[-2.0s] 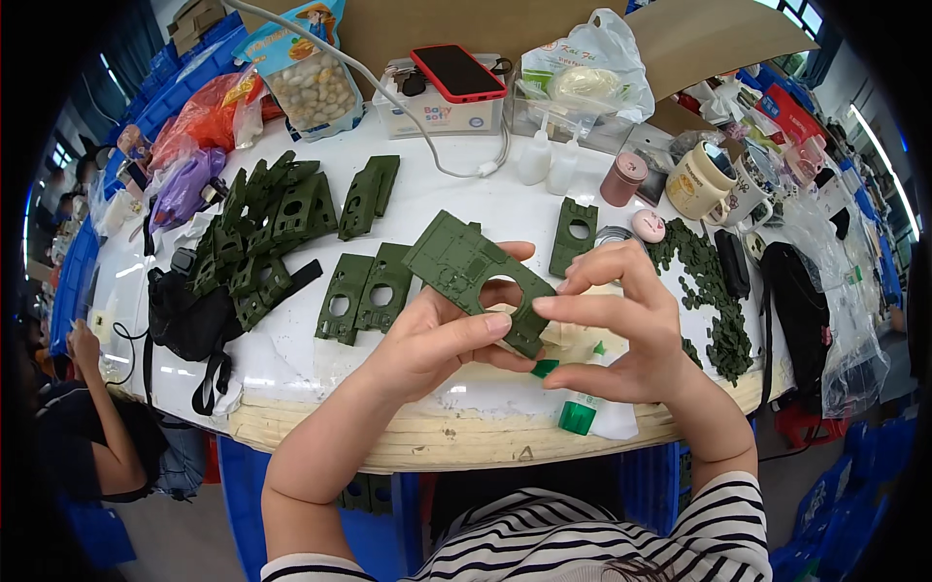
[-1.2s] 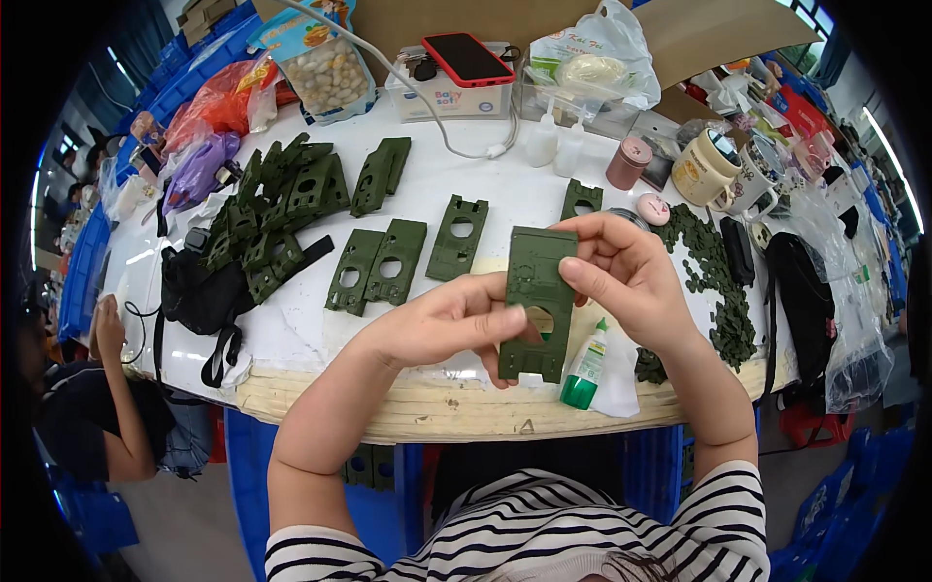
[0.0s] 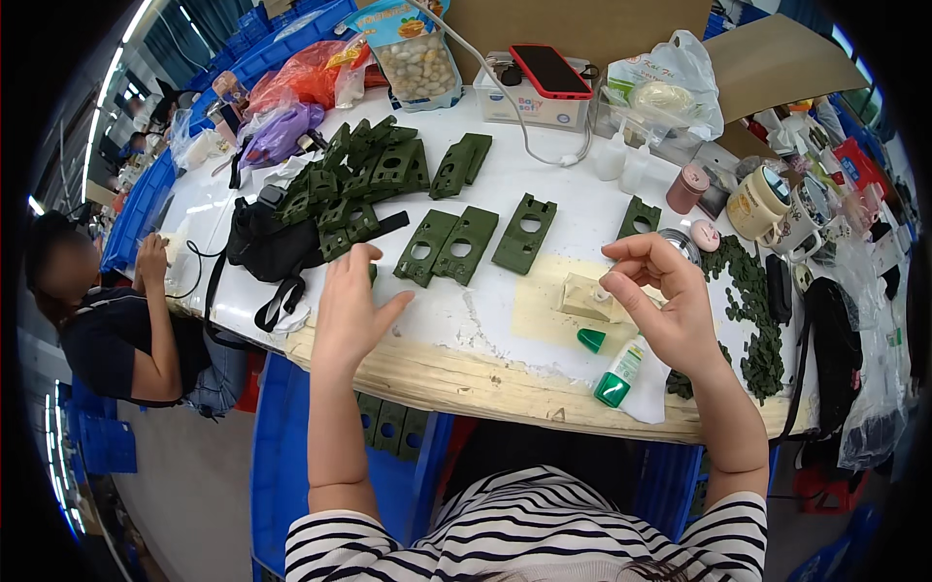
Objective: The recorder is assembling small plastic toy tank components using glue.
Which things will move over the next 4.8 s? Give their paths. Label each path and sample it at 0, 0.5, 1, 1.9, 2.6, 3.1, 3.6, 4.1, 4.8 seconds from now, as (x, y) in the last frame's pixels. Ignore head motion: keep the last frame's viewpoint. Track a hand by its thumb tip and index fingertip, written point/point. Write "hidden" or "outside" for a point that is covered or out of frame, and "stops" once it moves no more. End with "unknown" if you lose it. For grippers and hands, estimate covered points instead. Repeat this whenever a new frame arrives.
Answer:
green plastic toy tank hull: (370, 272) (361, 284) (352, 296) stops
green plastic toy tank hull: (424, 247) (436, 244) (622, 235) (564, 264) (570, 285) (571, 295) (576, 306) stops
small green plastic hatch piece: hidden hidden hidden hidden (643, 264) (631, 276) (620, 286) stops
left hand: (399, 295)/(373, 255) (417, 295)/(393, 272) (603, 303)/(589, 176) (578, 291)/(583, 237) (591, 319)/(588, 249) (594, 329)/(592, 256) (597, 339)/(602, 266) unknown
right hand: (613, 281)/(610, 258) (606, 295)/(607, 251) (661, 280)/(671, 219) (709, 288)/(714, 280) (652, 272)/(641, 251) (640, 281)/(636, 272) (628, 295)/(630, 291) stops

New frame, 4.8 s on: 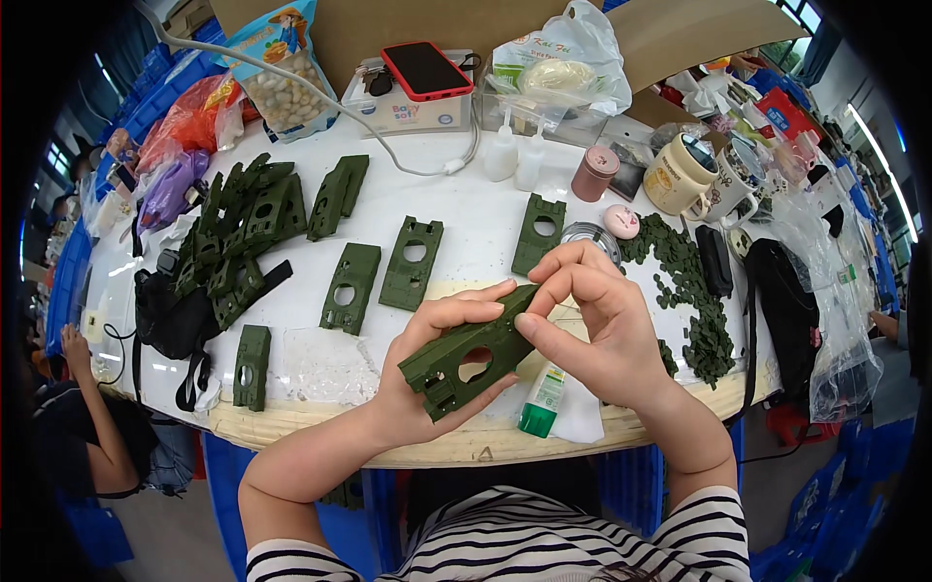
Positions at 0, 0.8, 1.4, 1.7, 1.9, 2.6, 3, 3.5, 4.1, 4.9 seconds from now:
green plastic toy tank hull: (476, 351) (470, 342) (484, 344) (488, 340) (489, 344) (500, 354) (512, 362) stops
small green plastic piece: hidden hidden (617, 317) (579, 242) (561, 249) (543, 295) (525, 337) (502, 354) stops
left hand: (509, 383)/(494, 309) (497, 384)/(487, 298) (503, 392)/(498, 304) (496, 390)/(516, 295) (488, 386)/(510, 292) (503, 391)/(526, 299) (515, 408)/(534, 323) (521, 411)/(540, 331) stops
right hand: (528, 327)/(539, 320) (621, 334)/(630, 328) (624, 327)/(626, 318) (597, 255)/(590, 237) (567, 262)/(559, 238) (555, 299)/(535, 275) (540, 341)/(535, 327) (516, 366)/(522, 353) (514, 363)/(523, 353) (509, 360)/(523, 352)

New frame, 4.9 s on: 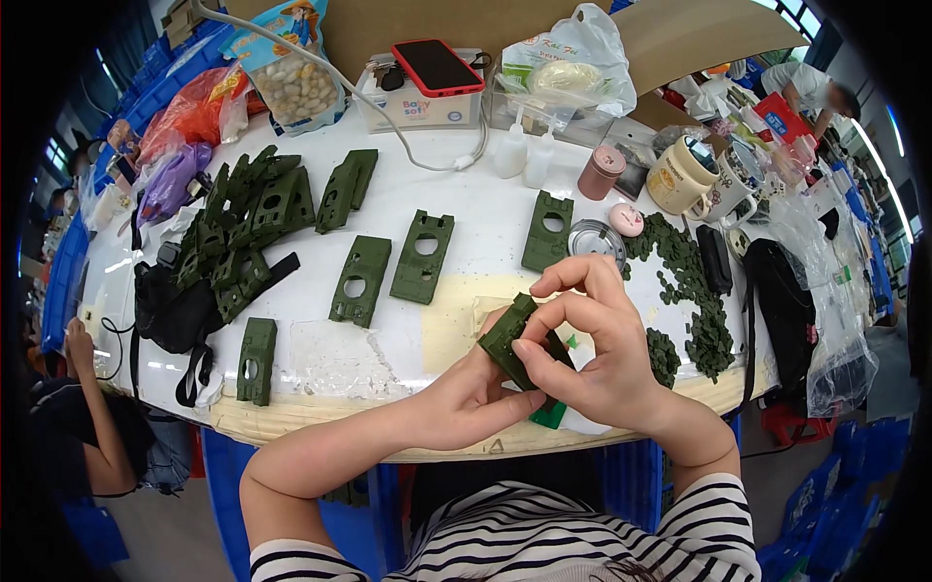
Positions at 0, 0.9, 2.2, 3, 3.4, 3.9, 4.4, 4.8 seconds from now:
green plastic toy tank hull: (524, 359) (526, 362) (521, 357) (521, 341) (488, 285) stops
small green plastic piece: hidden hidden hidden hidden (627, 282) (545, 325) (541, 325) (531, 330)
left hand: (536, 397)/(552, 322) (537, 409)/(556, 331) (523, 407)/(519, 294) (523, 377)/(530, 288) (481, 312)/(495, 241) (488, 317)/(485, 248) stops
right hand: (526, 350)/(540, 341) (528, 348)/(549, 330) (550, 404)/(575, 313) (689, 325)/(696, 322) (642, 289)/(639, 270) (561, 330)/(558, 322) (556, 333)/(560, 324) (545, 340)/(553, 331)

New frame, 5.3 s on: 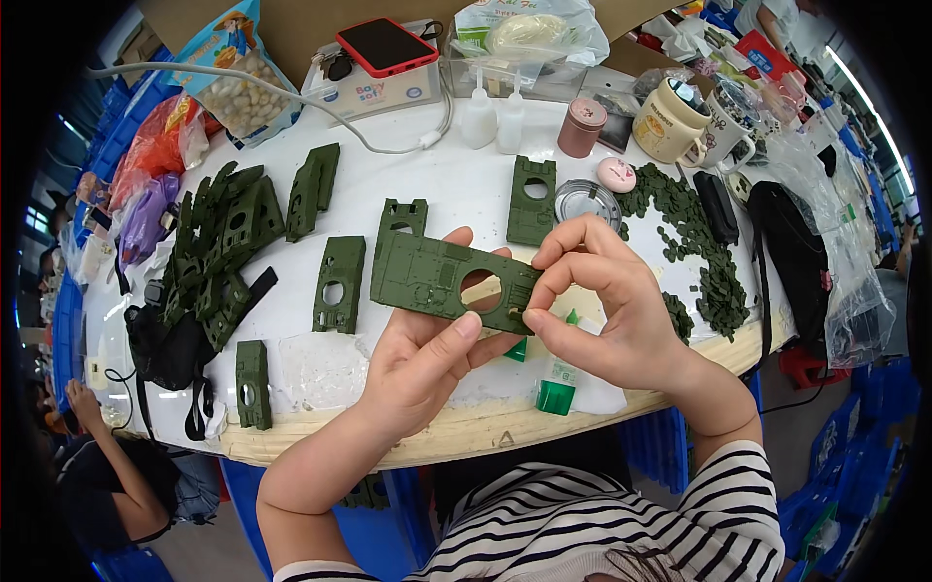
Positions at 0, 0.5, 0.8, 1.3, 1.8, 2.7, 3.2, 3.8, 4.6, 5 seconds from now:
green plastic toy tank hull: (457, 282) (461, 286) (458, 281) (462, 284) (343, 342) (273, 362) stops
green plastic toy tank hull: (338, 284) (338, 284) (338, 284) (338, 284) (338, 284) (338, 284) (327, 291) (553, 291) (507, 339) (492, 336)
left hand: (476, 313)/(464, 235) (480, 320)/(464, 234) (467, 309)/(462, 233) (465, 310)/(470, 233) (329, 358)/(330, 299) (296, 382)/(252, 358) (342, 324)/(310, 307) (534, 377)/(474, 208) (524, 391)/(507, 289) (518, 379)/(505, 286)
right hand: (538, 325)/(548, 313) (542, 324)/(554, 308) (545, 336)/(546, 305) (551, 378)/(556, 311) (586, 259)/(605, 260) (554, 302)/(575, 299) (583, 251)/(600, 249) (581, 343)/(582, 237) (642, 211)/(645, 206) (587, 292)/(574, 273)

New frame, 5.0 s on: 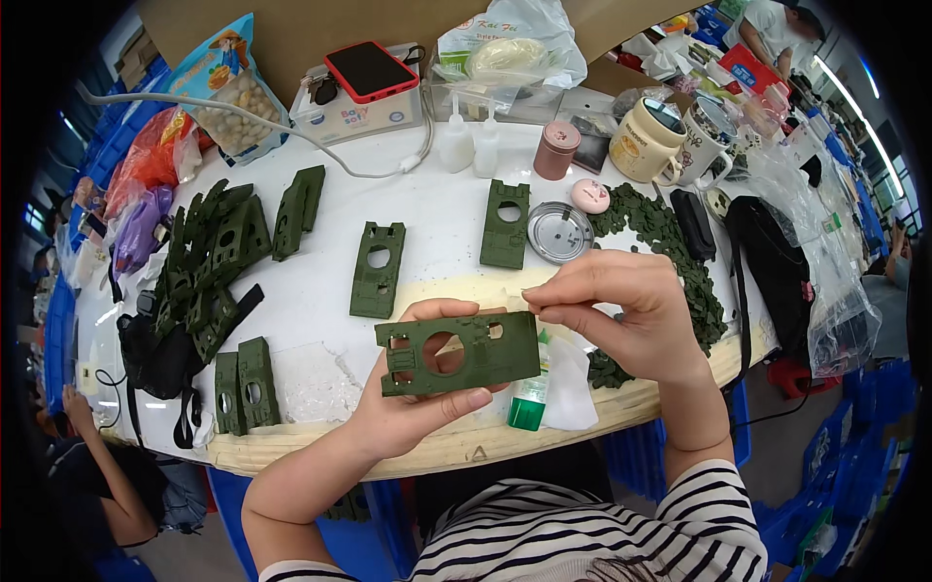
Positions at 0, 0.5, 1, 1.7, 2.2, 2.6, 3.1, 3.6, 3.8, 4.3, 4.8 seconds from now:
green plastic toy tank hull: (459, 354) (456, 353) (452, 353) (459, 364) (460, 370) (462, 370) (463, 369) (463, 369) (465, 369) (462, 370) (493, 360)
small green plastic hatch piece: (533, 307) (533, 305) (525, 313) (508, 338) (511, 339) (506, 339) (503, 337) (502, 335) (501, 335) (499, 335) hidden
left hand: (486, 395)/(474, 306) (488, 397)/(466, 307) (484, 393)/(460, 312) (492, 396)/(471, 320) (494, 400)/(475, 327) (494, 400)/(474, 326) (494, 399)/(474, 326) (495, 398)/(475, 326) (494, 399)/(475, 328) (494, 399)/(471, 328) (486, 412)/(459, 323)
right hand: (551, 311)/(536, 294) (542, 313)/(532, 295) (535, 321)/(526, 306) (522, 346)/(521, 336) (524, 351)/(530, 340) (517, 353)/(526, 341) (515, 347)/(524, 339) (515, 345)/(524, 336) (514, 345)/(524, 334) (512, 345)/(531, 334) outside

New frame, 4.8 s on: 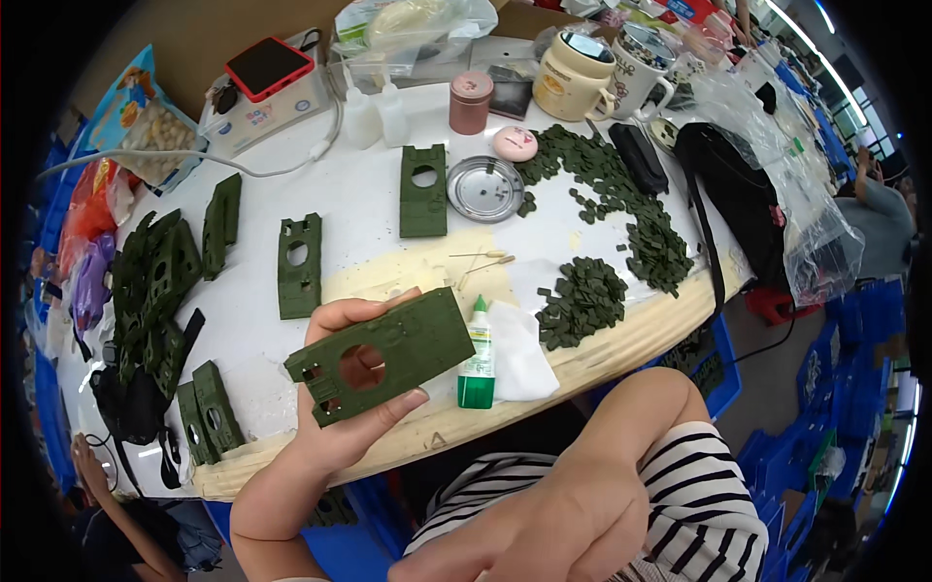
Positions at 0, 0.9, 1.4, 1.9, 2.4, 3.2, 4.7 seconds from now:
green plastic toy tank hull: (380, 354) (391, 367) (392, 366) (401, 365) (414, 352) (424, 358) (424, 362)
small green plastic piece: hidden hidden hidden hidden (420, 236) (414, 322) (392, 366)
left hand: (423, 401)/(375, 310) (433, 416)/(388, 322) (434, 411)/(392, 322) (439, 404)/(410, 318) (431, 403)/(421, 300) (432, 391)/(432, 308) (449, 397)/(435, 305)
right hand: outside outside (542, 287)/(552, 277) (537, 269)/(540, 261) (436, 242)/(425, 223) (433, 326)/(426, 310) (412, 373)/(424, 357)

